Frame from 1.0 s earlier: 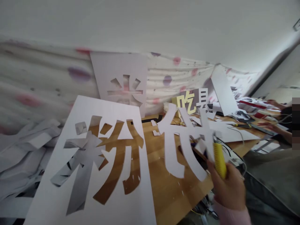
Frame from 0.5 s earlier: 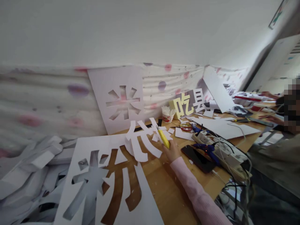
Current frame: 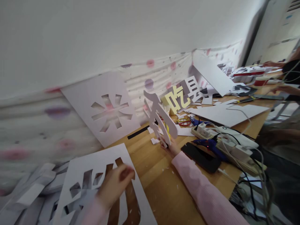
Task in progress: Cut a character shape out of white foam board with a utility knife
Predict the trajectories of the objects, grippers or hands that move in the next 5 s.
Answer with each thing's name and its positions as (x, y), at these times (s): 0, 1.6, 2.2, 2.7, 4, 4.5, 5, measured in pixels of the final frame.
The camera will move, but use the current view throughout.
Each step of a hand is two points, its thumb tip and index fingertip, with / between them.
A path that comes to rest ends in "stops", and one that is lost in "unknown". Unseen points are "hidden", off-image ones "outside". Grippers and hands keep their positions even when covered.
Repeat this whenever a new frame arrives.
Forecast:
yellow utility knife: (166, 128) (189, 131) (176, 131) (166, 130) (142, 153) (142, 166) (150, 166)
white foam board with 粉-shaped hole: (101, 191) (101, 191) (101, 191) (101, 191) hidden (120, 215) (129, 211)
white foam 粉 character: (159, 117) (193, 118) (171, 121) (157, 123) (155, 132) stops
small white foam piece: (155, 141) (158, 137) (159, 126) (131, 121) hidden hidden hidden
left hand: (129, 169)/(128, 164) (159, 138)/(158, 137) (163, 126)/(162, 126) (137, 120)/(136, 121) unknown
right hand: (161, 137)/(162, 138) (179, 133)/(182, 136) unknown

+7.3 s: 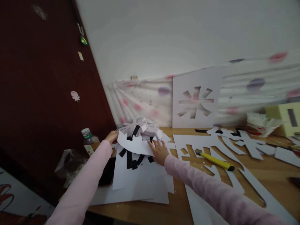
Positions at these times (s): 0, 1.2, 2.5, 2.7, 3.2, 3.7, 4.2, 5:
paper template with black 粉 character: (137, 156) (169, 153) (210, 182) (209, 180) (206, 176) (206, 177) (205, 179) (200, 173)
left hand: (124, 130)/(123, 131) (152, 167)/(149, 166) (170, 155)/(171, 157) (171, 153)/(169, 153) (167, 153)/(168, 153) (178, 161)/(174, 157) (179, 168)/(176, 163) (175, 159)/(179, 158)
right hand: (152, 158)/(148, 142) (177, 117)/(178, 114) (234, 177)/(239, 174) (236, 171)/(239, 170) (237, 169)/(241, 172) (236, 168)/(243, 172) (236, 166)/(241, 169) (189, 163)/(193, 163)

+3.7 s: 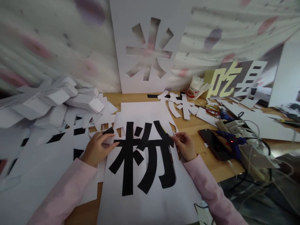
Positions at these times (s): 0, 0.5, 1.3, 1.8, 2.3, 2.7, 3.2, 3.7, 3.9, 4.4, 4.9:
paper template with black 粉 character: (143, 156) (142, 158) (138, 159) (136, 170) (139, 162) (139, 159) stops
left hand: (117, 142)/(114, 136) (119, 147)/(116, 142) (110, 142)/(118, 138) (117, 148)/(123, 147) (122, 156)/(127, 150) (124, 154)/(125, 148) (126, 150)/(124, 150) (127, 152)/(126, 150) (128, 152)/(127, 147) (126, 150)/(124, 148) (127, 149)/(125, 149)
right hand: (172, 136)/(176, 136) (172, 136)/(176, 136) (127, 144)/(134, 140) (129, 158)/(134, 157) (131, 139)/(137, 142) (144, 161)/(143, 151) (136, 181)/(139, 155) (133, 183)/(136, 157) (133, 183)/(136, 157) (133, 182)/(136, 157) (128, 175)/(133, 152)

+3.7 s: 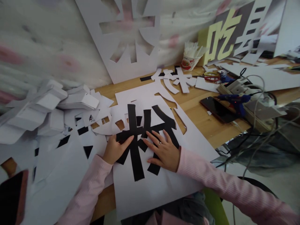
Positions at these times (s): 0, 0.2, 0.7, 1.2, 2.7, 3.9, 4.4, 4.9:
left hand: (133, 136)/(132, 135) (134, 137)/(132, 133) (132, 135)/(130, 134) (132, 135)/(131, 135) (133, 133)/(133, 136) (130, 133)/(129, 131) (129, 133)/(127, 131) (125, 133)/(123, 130)
right hand: (146, 161)/(143, 140) (146, 161)/(143, 140) (146, 161)/(143, 139) (140, 156)/(139, 136) (139, 155)/(137, 136) (140, 153)/(137, 139) (164, 130)/(163, 122) (179, 136)/(183, 126)

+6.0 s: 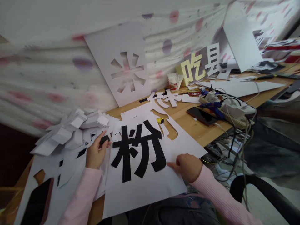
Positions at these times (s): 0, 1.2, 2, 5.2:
yellow utility knife: (160, 121) (160, 121) (160, 121) (158, 114)
white foam board with 粉-shaped hole: (173, 144) (173, 146) (172, 150) (157, 142)
paper template with black 粉 character: (138, 150) (138, 150) (132, 148) (93, 151)
left hand: (108, 140)/(105, 131) (118, 147)/(116, 148) (105, 144)/(105, 142) (107, 136)/(106, 136)
right hand: (168, 161)/(178, 167) (184, 150)/(194, 152) (189, 150)/(194, 160) (161, 120)/(163, 118)

